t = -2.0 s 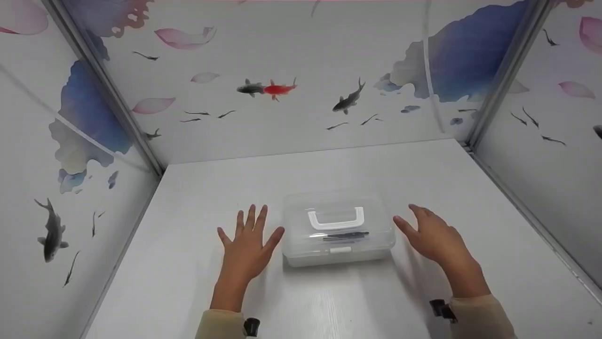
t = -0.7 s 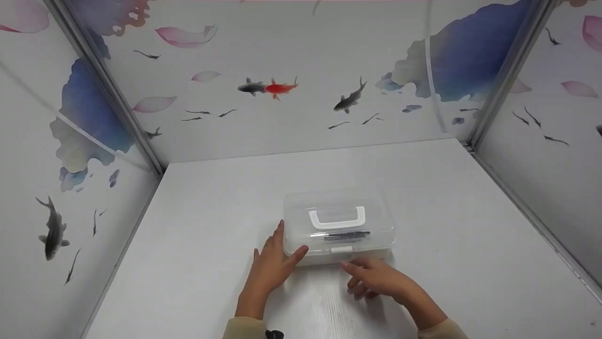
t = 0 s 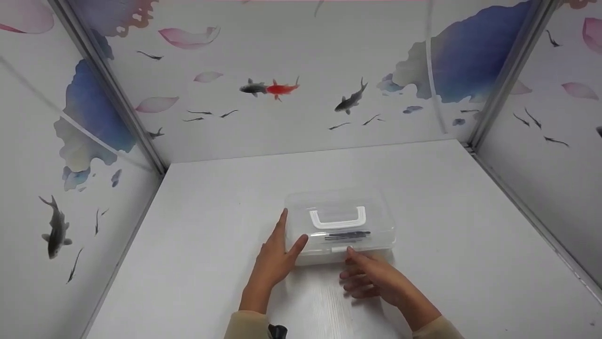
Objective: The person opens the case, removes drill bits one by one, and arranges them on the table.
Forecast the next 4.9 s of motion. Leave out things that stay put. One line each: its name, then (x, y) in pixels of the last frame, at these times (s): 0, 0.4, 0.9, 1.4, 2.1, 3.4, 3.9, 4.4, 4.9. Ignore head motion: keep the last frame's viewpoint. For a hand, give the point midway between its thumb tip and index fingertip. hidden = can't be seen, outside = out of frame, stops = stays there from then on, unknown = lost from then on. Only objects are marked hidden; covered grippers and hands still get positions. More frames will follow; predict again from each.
right hand: (351, 256) (350, 254) (349, 253) (349, 254) (349, 253) (351, 262) (355, 274) (361, 273) (386, 258)

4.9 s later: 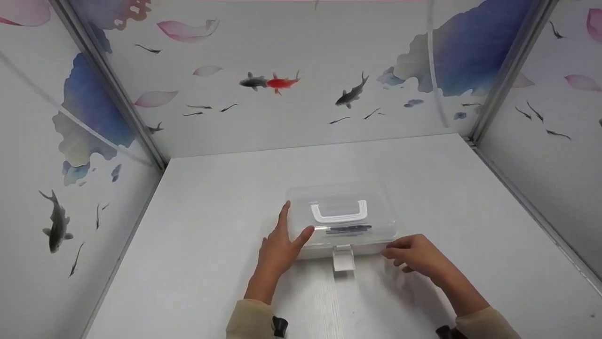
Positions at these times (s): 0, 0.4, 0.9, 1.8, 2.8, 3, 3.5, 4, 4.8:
left hand: (304, 215) (299, 217) (300, 230) (300, 234) (300, 226) (300, 221) (299, 217) (301, 211) (300, 204)
right hand: (387, 251) (398, 241) (391, 231) (385, 231) (387, 220) (388, 217) (388, 212) (389, 206) (389, 195)

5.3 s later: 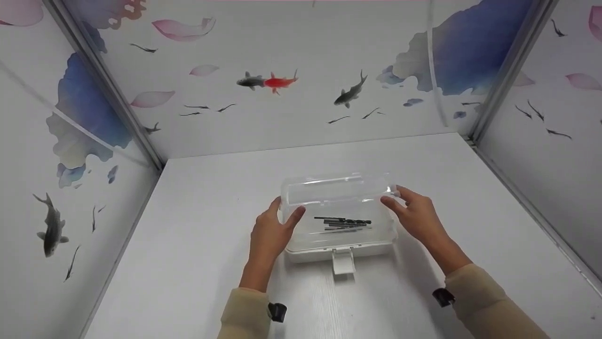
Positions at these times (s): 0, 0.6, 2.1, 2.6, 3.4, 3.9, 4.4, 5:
clear plastic case with white handle: (339, 217) (339, 217) (337, 211) (337, 208) stops
left hand: (297, 202) (300, 220) (302, 231) stops
right hand: (388, 193) (389, 193) (384, 176) (383, 169) (380, 159) (376, 153) (373, 152) (376, 148)

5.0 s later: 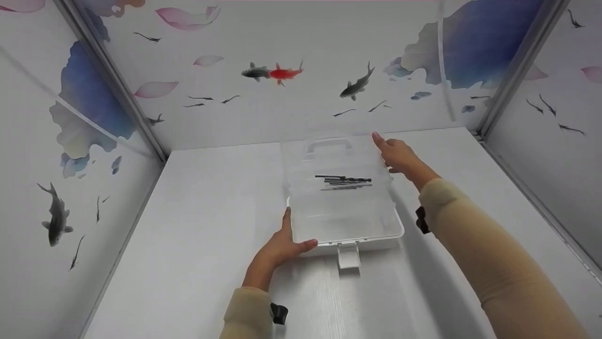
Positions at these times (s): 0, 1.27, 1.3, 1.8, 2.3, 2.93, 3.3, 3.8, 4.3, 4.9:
thick dark drill bit: (350, 180) (350, 180) (350, 180) (350, 180) (350, 180) (350, 180) (350, 180) (350, 180) (335, 158) (333, 157)
right hand: (382, 141) (388, 143) (388, 143) (390, 148) (389, 152) (385, 145) (371, 147) (360, 158) (356, 162) (356, 165)

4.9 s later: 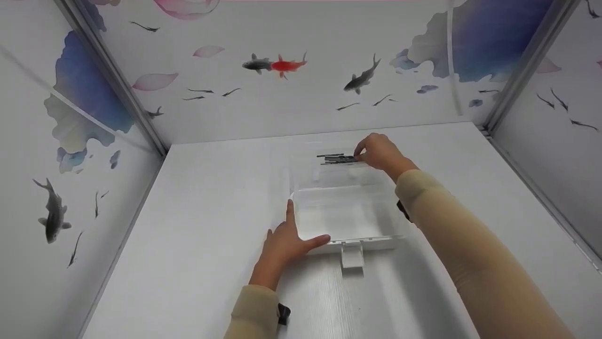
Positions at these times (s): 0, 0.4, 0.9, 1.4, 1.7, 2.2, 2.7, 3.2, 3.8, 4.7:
thick dark drill bit: (345, 158) (344, 157) (347, 155) (352, 157) (355, 155) (370, 140) (392, 142) (405, 148) (419, 166) (422, 180)
right hand: (360, 161) (360, 160) (366, 156) (370, 158) (373, 156) (389, 143) (410, 144) (421, 152) (433, 168) (435, 183)

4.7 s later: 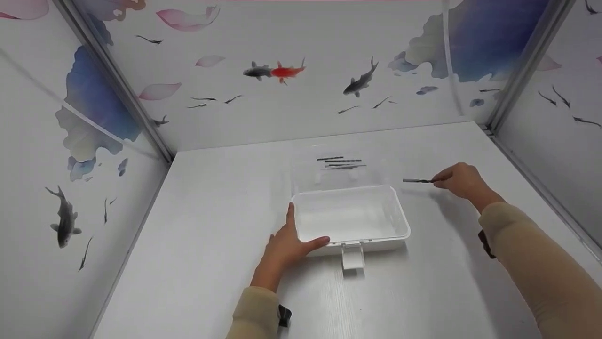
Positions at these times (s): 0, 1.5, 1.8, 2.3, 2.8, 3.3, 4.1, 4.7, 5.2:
thick dark drill bit: (421, 181) (422, 191) (422, 192) (420, 193) (420, 193) (420, 193) (420, 193) hidden hidden
right hand: (436, 184) (436, 193) (435, 191) (435, 174) (432, 158) (410, 145) (365, 150) (354, 162) (355, 165)

